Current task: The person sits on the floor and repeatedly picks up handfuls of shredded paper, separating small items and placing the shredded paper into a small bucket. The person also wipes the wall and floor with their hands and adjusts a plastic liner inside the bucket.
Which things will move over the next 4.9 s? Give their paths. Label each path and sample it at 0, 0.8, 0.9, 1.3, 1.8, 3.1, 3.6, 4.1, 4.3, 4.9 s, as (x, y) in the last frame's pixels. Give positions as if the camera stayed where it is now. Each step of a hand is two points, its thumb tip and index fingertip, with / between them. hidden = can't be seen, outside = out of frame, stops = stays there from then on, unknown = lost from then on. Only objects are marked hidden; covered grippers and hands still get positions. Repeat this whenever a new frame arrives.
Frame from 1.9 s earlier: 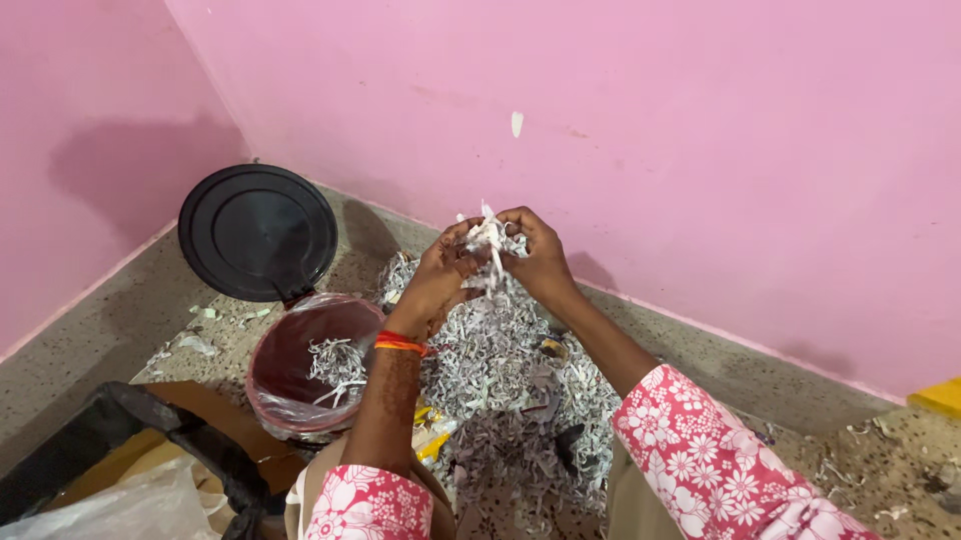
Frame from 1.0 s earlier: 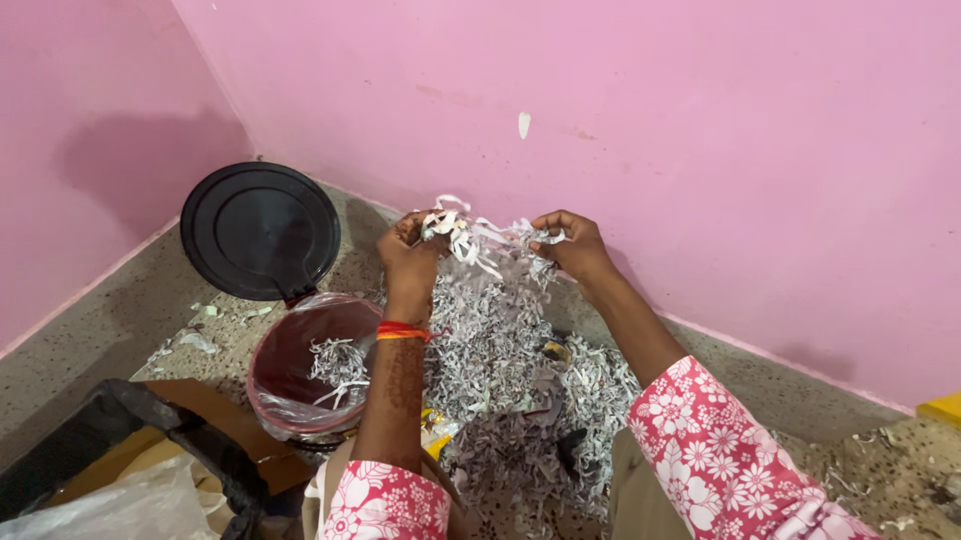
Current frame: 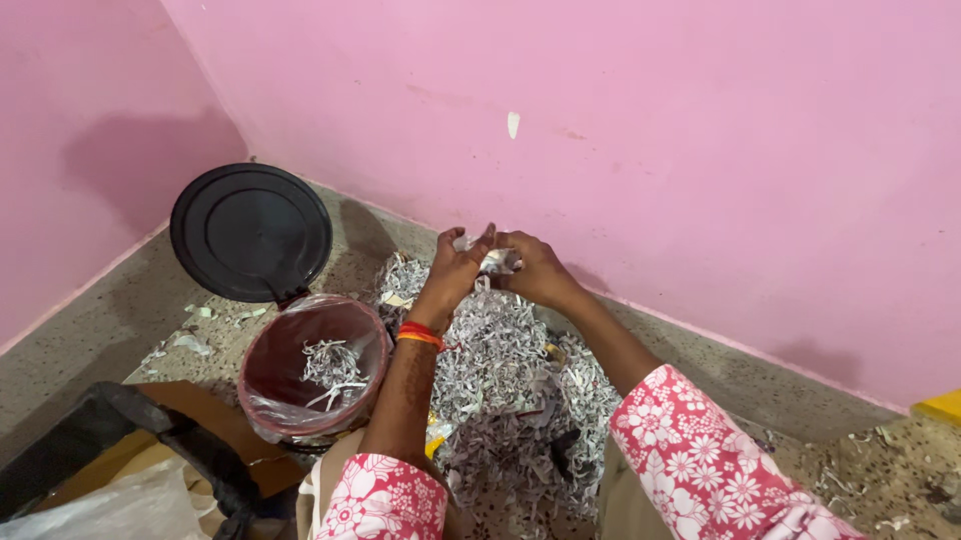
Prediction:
tangled clump of white shredded paper: (493, 258) (494, 229) (495, 234) (505, 243) (550, 242) (535, 250) (513, 263) (482, 255) (479, 250) (441, 238)
left hand: (488, 235)/(467, 234) (486, 238)/(487, 228) (505, 251)/(489, 238) (459, 251)/(460, 241) (387, 238)/(392, 228) (418, 254)/(419, 249) (478, 289)/(460, 250) (474, 272)/(474, 249) (463, 265)/(460, 243) (435, 252)/(432, 242)
right hand: (490, 283)/(484, 245) (508, 236)/(502, 216) (511, 236)/(504, 216) (523, 244)/(520, 228) (566, 236)/(563, 221) (545, 252)/(541, 228) (521, 255)/(516, 244) (498, 261)/(495, 246) (521, 250)/(515, 240) (505, 269)/(512, 231)

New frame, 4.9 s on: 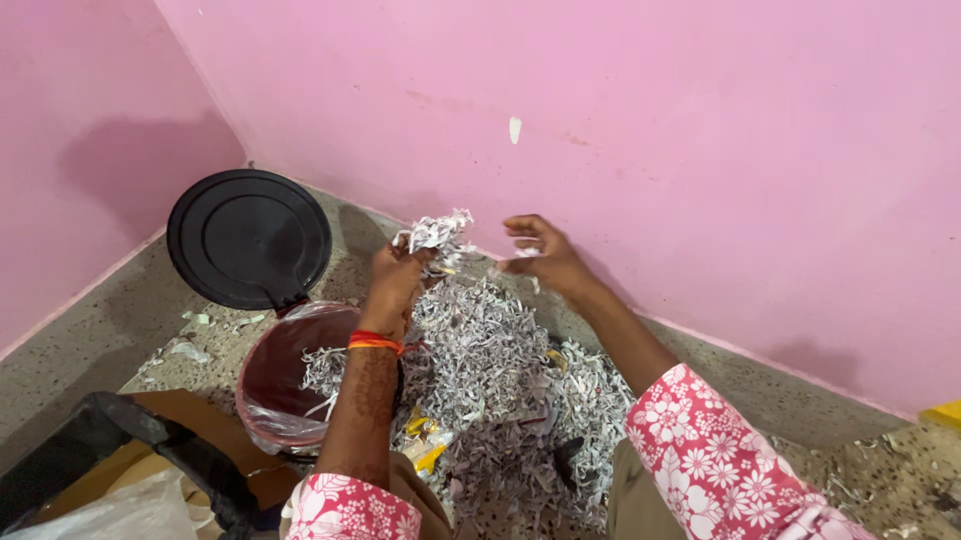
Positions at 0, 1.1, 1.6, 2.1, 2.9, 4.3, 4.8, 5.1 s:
tangled clump of white shredded paper: (437, 237) (415, 226) (387, 220) (387, 219) (433, 238) (409, 238) (301, 277) (317, 373)
left hand: (431, 251)/(428, 241) (408, 239)/(396, 231) (377, 235)/(367, 228) (384, 234)/(380, 236) (420, 248)/(414, 242) (419, 256)/(415, 255) (306, 293)/(285, 286) (301, 321)/(285, 303)
right hand: (502, 267)/(509, 229) (509, 257)/(510, 252) (576, 262)/(572, 263) (543, 263)/(531, 247) (462, 288)/(450, 270) (448, 262)/(442, 244) (414, 302)/(419, 274) (418, 306)/(421, 284)

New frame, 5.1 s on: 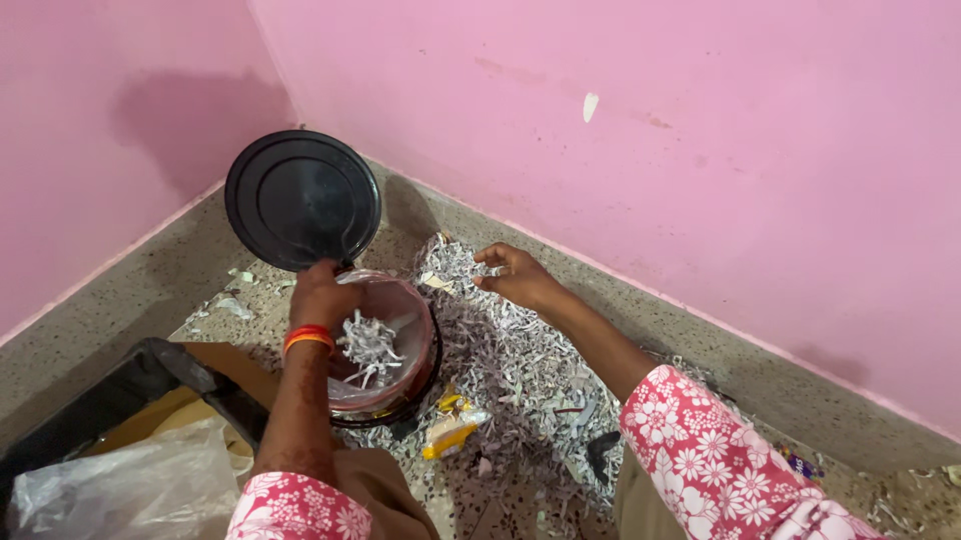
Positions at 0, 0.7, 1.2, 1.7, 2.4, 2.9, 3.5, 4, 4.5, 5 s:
clump of shredded paper with a cream strip: hidden hidden hidden (549, 312) (560, 238) (568, 225) (544, 232) (574, 229) (574, 224) (585, 222)
left hand: (358, 287)/(342, 268) (515, 321)/(525, 264) (575, 320)/(582, 246) (536, 323)/(540, 264) (562, 260)/(554, 226) (516, 223)/(513, 203) (537, 229)/(525, 207) (560, 243)/(555, 227) (565, 256)/(561, 214) (537, 231)/(537, 218)
right hand: (473, 283)/(477, 262) (543, 334)/(532, 281) (564, 375)/(542, 343) (555, 320)/(549, 295) (565, 244)/(570, 226) (624, 223)/(623, 208) (585, 238)/(605, 193) (572, 246)/(570, 225) (588, 231)/(587, 201) (624, 226)/(620, 201)

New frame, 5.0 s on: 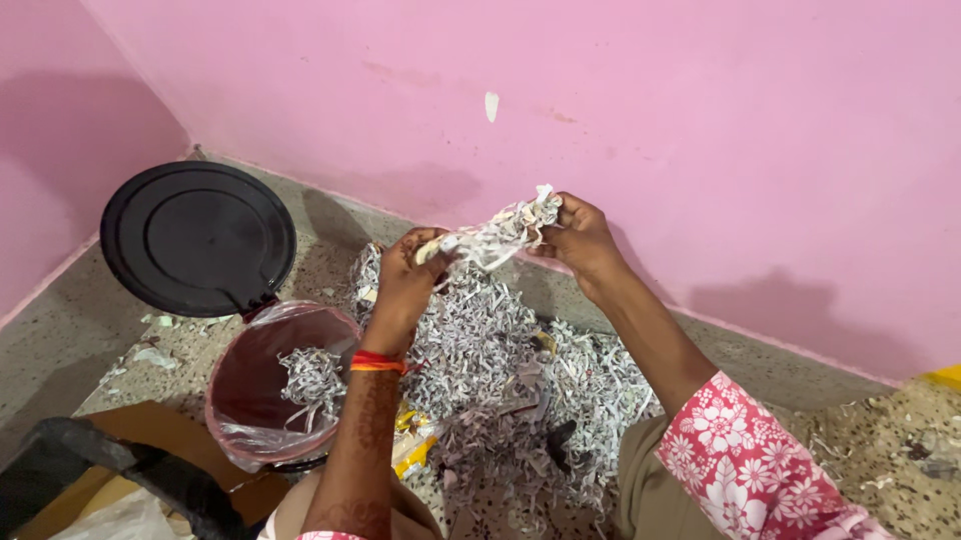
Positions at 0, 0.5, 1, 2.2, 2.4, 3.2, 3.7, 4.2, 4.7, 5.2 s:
clump of shredded paper with a cream strip: (500, 233) (561, 229) (522, 247) (505, 234) (515, 231) (552, 212) (547, 219) (562, 223) (526, 256) (464, 291)
left hand: (452, 249)/(451, 235) (387, 239)/(376, 230) (417, 237)/(406, 220) (480, 257)/(479, 244) (479, 254)/(480, 243) (423, 236)/(426, 227) (378, 232)/(374, 224) (404, 247)/(400, 234) (366, 246)/(360, 240) (445, 259)/(414, 240)
right hand: (538, 231)/(532, 206) (581, 230)/(582, 204) (527, 251)/(521, 221) (524, 233)/(519, 209) (540, 233)/(534, 206) (574, 211)/(572, 193) (568, 224)/(564, 200) (589, 221)/(580, 200) (544, 253)/(532, 235) (488, 297)/(453, 275)

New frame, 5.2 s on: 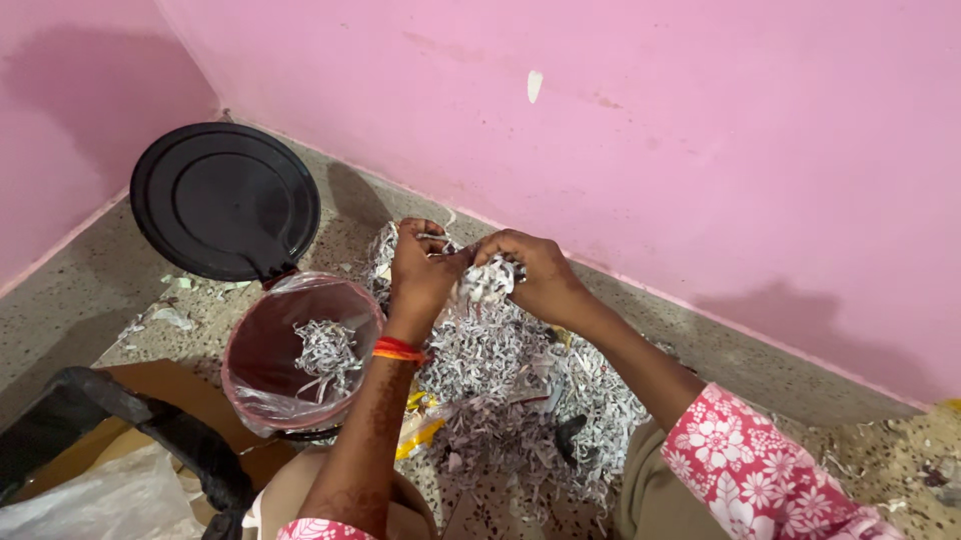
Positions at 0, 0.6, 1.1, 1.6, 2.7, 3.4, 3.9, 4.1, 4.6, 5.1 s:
clump of shredded paper with a cream strip: (490, 279) (488, 257) (429, 254) (287, 296) (303, 361) hidden hidden hidden hidden hidden
small clump of white shredded paper: hidden hidden hidden hidden hidden hidden hidden (465, 338) (469, 277) (513, 245)
left hand: (472, 245)/(441, 224) (490, 287)/(487, 246) (408, 263)/(403, 240) (283, 305)/(267, 279) (437, 296)/(431, 261) (428, 333)/(435, 246) (429, 324)/(436, 271) (440, 323)/(432, 270) (463, 292)/(463, 264) (428, 259)/(419, 229)
right hand: (512, 287)/(479, 262) (501, 261)/(485, 236) (449, 261)/(442, 221) (392, 290)/(394, 243) (480, 270)/(487, 246) (465, 402)/(422, 351) (466, 360)/(457, 362) (464, 324)/(446, 321) (468, 275)/(464, 258) (539, 233)/(535, 217)

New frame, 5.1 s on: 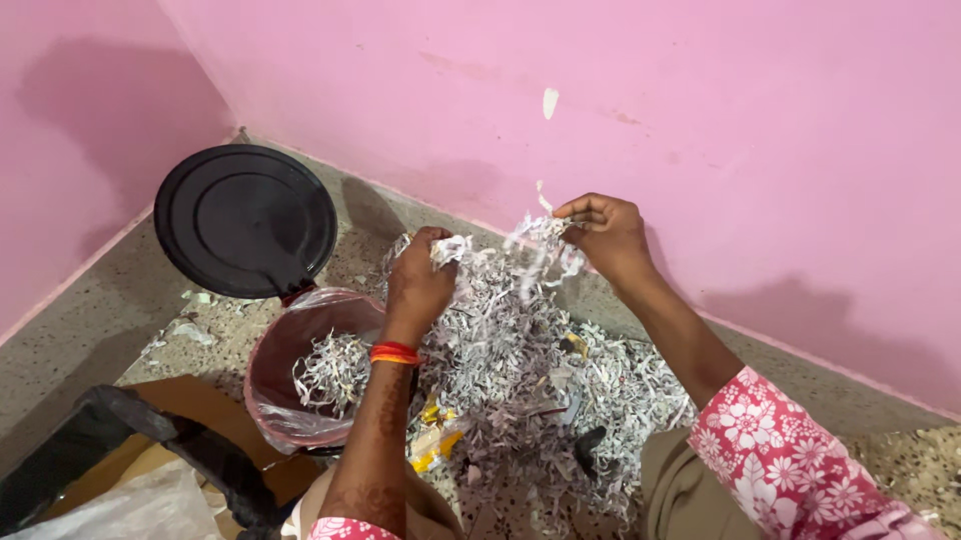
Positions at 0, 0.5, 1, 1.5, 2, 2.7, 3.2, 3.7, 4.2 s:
small clump of white shredded paper: (538, 245) (568, 224) (502, 237) (475, 238) (483, 242) (462, 246) (389, 256) (335, 295) (320, 367)
left hand: (454, 261)/(444, 231) (448, 252)/(437, 230) (496, 247)/(489, 212) (474, 252)/(476, 225) (460, 251)/(455, 229) (475, 260)/(476, 257) (403, 273)/(401, 264) (347, 312)/(309, 279) (426, 308)/(410, 268)
right hand: (563, 232)/(558, 216) (583, 217)/(580, 201) (514, 242)/(510, 227) (514, 226)/(500, 213) (498, 265)/(495, 245) (497, 220)/(464, 230) (462, 214)/(422, 235) (451, 229)/(423, 252) (467, 240)/(456, 247)

